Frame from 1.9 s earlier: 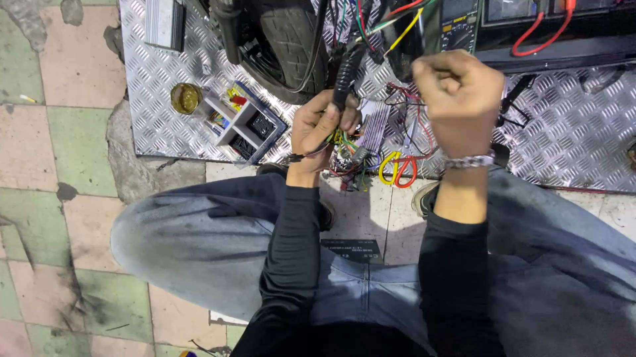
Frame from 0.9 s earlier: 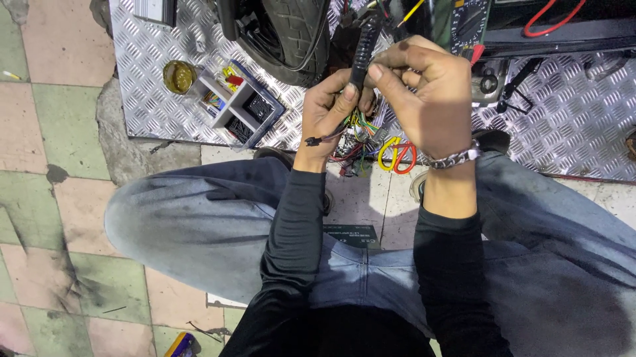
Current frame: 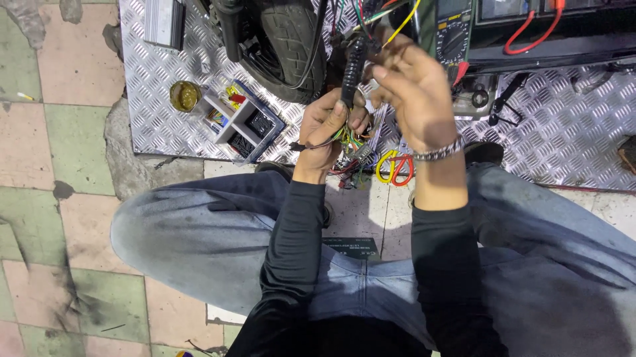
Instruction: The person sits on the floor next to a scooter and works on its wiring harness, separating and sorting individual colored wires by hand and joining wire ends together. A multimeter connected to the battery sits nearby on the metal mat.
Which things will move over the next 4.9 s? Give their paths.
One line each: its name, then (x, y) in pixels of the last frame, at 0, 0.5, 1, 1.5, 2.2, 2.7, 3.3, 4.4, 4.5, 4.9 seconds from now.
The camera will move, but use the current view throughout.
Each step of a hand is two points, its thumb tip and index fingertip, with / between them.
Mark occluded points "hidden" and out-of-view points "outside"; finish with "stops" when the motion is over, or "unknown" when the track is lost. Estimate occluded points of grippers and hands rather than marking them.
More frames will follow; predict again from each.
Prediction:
black-sleeved wiring harness with colored wires: (349, 89) (350, 80) (394, 89) (412, 82) (376, 77) (364, 72) (361, 80) (354, 82) (362, 83) (369, 87)
left hand: (345, 105)/(361, 103) (346, 99)/(341, 74) (390, 117)/(380, 50) (400, 72)/(403, 54) (400, 112)/(397, 105) (350, 68)/(365, 55) (366, 110)/(361, 118) (400, 136)/(407, 136) (408, 128)/(408, 135) (352, 87)/(361, 68)
right hand: (378, 72)/(379, 59) (367, 82)/(376, 46) (359, 59)/(358, 39) (466, 38)/(416, 36) (372, 88)/(365, 80) (362, 77)/(355, 86) (358, 104)/(356, 89) (355, 99)/(342, 96) (362, 95)/(341, 94) (368, 79)/(353, 100)

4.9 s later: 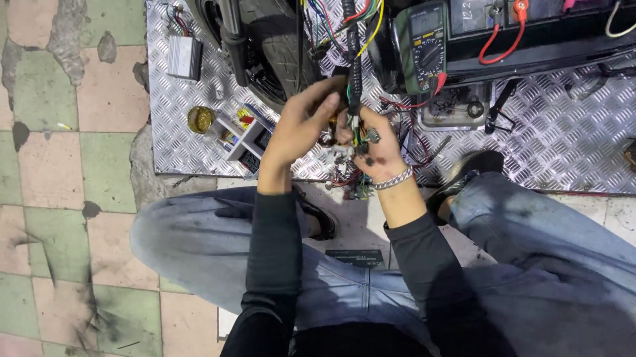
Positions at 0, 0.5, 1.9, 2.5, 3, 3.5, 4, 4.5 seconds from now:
black-sleeved wiring harness with colored wires: (354, 101) (356, 106) (371, 95) (372, 97) (355, 99) (355, 94) (361, 95) (357, 89)
strip of black electrical tape: (357, 118) (339, 118) (345, 88) (358, 101) (373, 114) (355, 108) (339, 102) (411, 149)
left hand: (336, 101)/(345, 85) (333, 121)/(332, 129) (353, 76)/(349, 73) (359, 104)/(359, 100) (391, 139)/(389, 122) (353, 95)/(361, 85) (344, 110)/(335, 115) (470, 220)/(465, 169)
right hand: (354, 95)/(342, 114) (356, 130)/(347, 123) (381, 104)/(361, 87) (384, 104)/(352, 100) (352, 113)/(349, 108) (369, 77)/(343, 96) (365, 118)/(361, 109) (366, 100)/(344, 103)

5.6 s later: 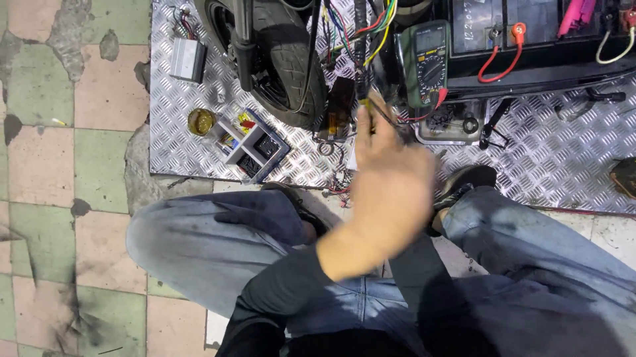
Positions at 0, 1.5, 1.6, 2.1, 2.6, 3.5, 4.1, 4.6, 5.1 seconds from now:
black-sleeved wiring harness with colored wires: (362, 89) (355, 92) (356, 91) (360, 97) (367, 95) (340, 100) (361, 101) (358, 97) (353, 102)
strip of black electrical tape: (392, 122) (423, 188) (442, 182) (400, 146) (356, 108) (399, 153) (386, 146) (376, 141) (351, 150)
left hand: (435, 168)/(426, 164) (488, 270)/(489, 290) (494, 316)/(523, 304) (357, 102)/(366, 97) (342, 109)/(342, 111) (472, 256)/(484, 234) (353, 103)/(357, 107) (375, 128)/(367, 126) (364, 184)/(352, 169)
right hand: (382, 145)/(373, 111) (350, 108)/(350, 110) (359, 106)/(346, 117) (387, 97)/(351, 113) (373, 109)/(366, 112) (337, 119)/(334, 115) (372, 112)/(350, 111) (365, 117)/(366, 108) (351, 118)/(363, 103)

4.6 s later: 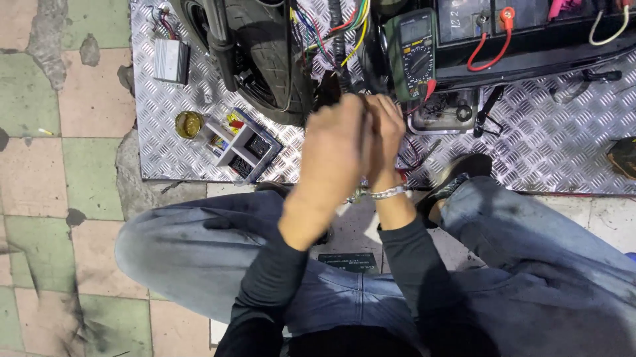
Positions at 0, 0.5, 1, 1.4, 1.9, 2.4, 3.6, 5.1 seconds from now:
black-sleeved wiring harness with colored wires: (347, 87) (342, 92) (342, 90) (346, 90) (358, 86) (342, 84) (338, 85) (360, 77)
strip of black electrical tape: (366, 134) (339, 146) (395, 119) (410, 161) (424, 187) (336, 123) (379, 116) hidden
left hand: (364, 121)/(356, 118) (355, 181)/(341, 166) (329, 156)/(321, 144) (334, 87)/(347, 67) (327, 85)/(329, 94) (343, 137)/(335, 142) (386, 197)/(377, 180) (446, 268)/(449, 248)
right hand: (355, 108)/(356, 99) (340, 110)/(352, 94) (342, 99)/(340, 110) (357, 92)/(337, 107) (364, 101)/(362, 109) (342, 104)/(368, 78) (336, 99)/(325, 116) (352, 90)/(352, 82)

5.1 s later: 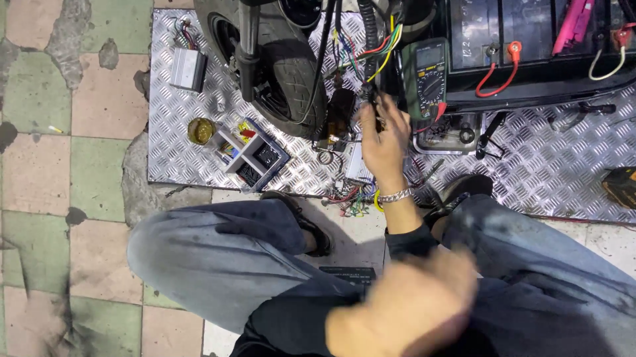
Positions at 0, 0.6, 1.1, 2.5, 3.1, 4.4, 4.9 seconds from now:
left hand: (450, 278)/(453, 259) (357, 94)/(364, 92) (358, 119)/(355, 120) (359, 98)/(366, 86) (392, 152)/(384, 121) (354, 91)/(361, 80) (397, 136)/(390, 118)
right hand: (364, 108)/(363, 101) (383, 92)/(356, 109) (377, 107)/(375, 109) (381, 88)/(365, 113) (362, 104)/(371, 99) (388, 87)/(359, 112) (371, 97)/(376, 84)

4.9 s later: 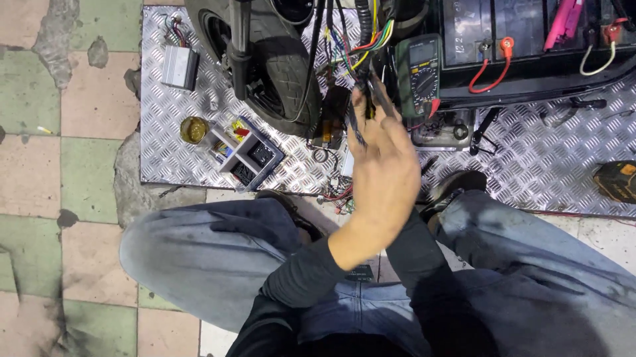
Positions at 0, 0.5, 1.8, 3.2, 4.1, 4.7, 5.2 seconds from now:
black-sleeved wiring harness with colored wires: (365, 91) (368, 93) (373, 93) (367, 89) (356, 92) (351, 105) (353, 106)
strip of black electrical tape: (380, 97) (363, 148) (423, 226) hidden hidden hidden hidden
left hand: (391, 127)/(384, 110) (383, 189)/(370, 157) (349, 88)/(351, 78) (302, 244)/(308, 231) (354, 159)/(349, 150) (356, 113)/(358, 99) (348, 126)/(351, 98)
right hand: (365, 93)/(369, 80) (362, 90)/(367, 74) (384, 67)/(363, 88) (370, 97)/(370, 76) (363, 76)/(367, 76) (385, 62)/(386, 61) (411, 96)/(397, 99)

